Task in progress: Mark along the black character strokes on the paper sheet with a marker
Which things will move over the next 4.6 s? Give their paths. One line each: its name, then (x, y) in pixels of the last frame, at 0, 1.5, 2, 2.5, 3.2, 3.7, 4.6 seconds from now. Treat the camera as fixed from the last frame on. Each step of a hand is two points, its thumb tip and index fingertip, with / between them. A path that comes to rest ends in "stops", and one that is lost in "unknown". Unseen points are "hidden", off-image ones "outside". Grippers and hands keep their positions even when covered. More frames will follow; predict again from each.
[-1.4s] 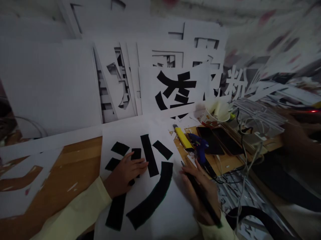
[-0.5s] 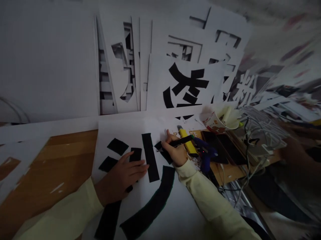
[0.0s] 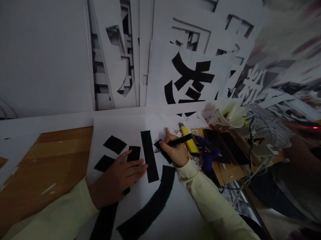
black marker with green band: (176, 142) (174, 141) (175, 141) (175, 141) (177, 141) (187, 143) (163, 152)
right hand: (160, 141)/(169, 148) (159, 136)/(167, 145) (160, 137)/(167, 145) (159, 137)/(167, 145) (162, 137)/(170, 145) (171, 134)/(176, 143) (147, 144)/(153, 152)

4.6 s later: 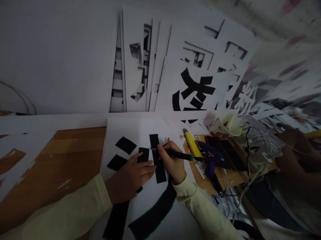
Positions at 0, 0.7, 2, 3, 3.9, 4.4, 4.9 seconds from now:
small black marker cap: (139, 189) (140, 190) (137, 200) (136, 201) (138, 206) (104, 158) (91, 148)
left hand: (138, 178)/(155, 175) (139, 179)/(154, 174) (144, 189)/(152, 187) (145, 189)/(153, 187) (150, 191)/(160, 187) (112, 147)/(126, 144) (103, 133)/(113, 128)

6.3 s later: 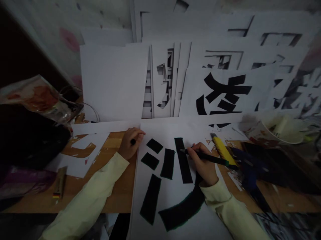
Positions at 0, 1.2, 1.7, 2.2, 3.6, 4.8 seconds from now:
black marker with green band: (203, 156) (253, 178) hidden hidden (176, 131) (174, 132)
small black marker cap: (133, 142) (143, 149) stops
left hand: (143, 135)/(145, 135) (148, 147)/(156, 142) stops
right hand: (187, 147)/(192, 155) (225, 155)/(235, 167) unknown

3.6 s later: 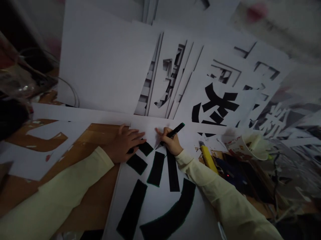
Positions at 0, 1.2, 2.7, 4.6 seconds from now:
black marker with green band: (172, 134) (169, 135) (229, 231) (206, 226)
white paper sheet with black character 沙: (159, 191) (159, 191) (159, 191) (161, 181)
right hand: (159, 136)/(167, 140) (157, 137)/(165, 140) (202, 204)/(194, 198) (199, 233)/(193, 218)

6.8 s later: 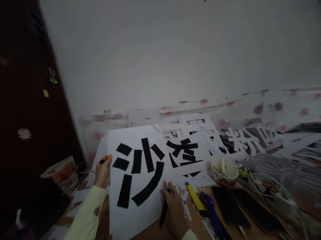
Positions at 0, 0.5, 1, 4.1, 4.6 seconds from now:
white paper sheet with black character 沙: (139, 177) (140, 180) (139, 182) (146, 229) (147, 229)
small black marker cap: (102, 161) (102, 166) (103, 170) (123, 187) (127, 187)

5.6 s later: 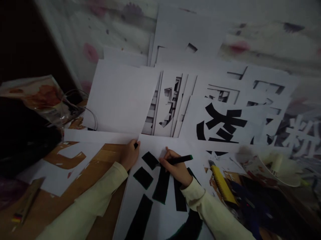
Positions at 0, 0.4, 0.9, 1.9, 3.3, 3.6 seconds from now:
right hand: (159, 159)/(167, 163) (159, 162)/(166, 166) (161, 160)/(168, 166) (159, 161)/(166, 169) (163, 157)/(165, 155) (166, 156)/(166, 153)

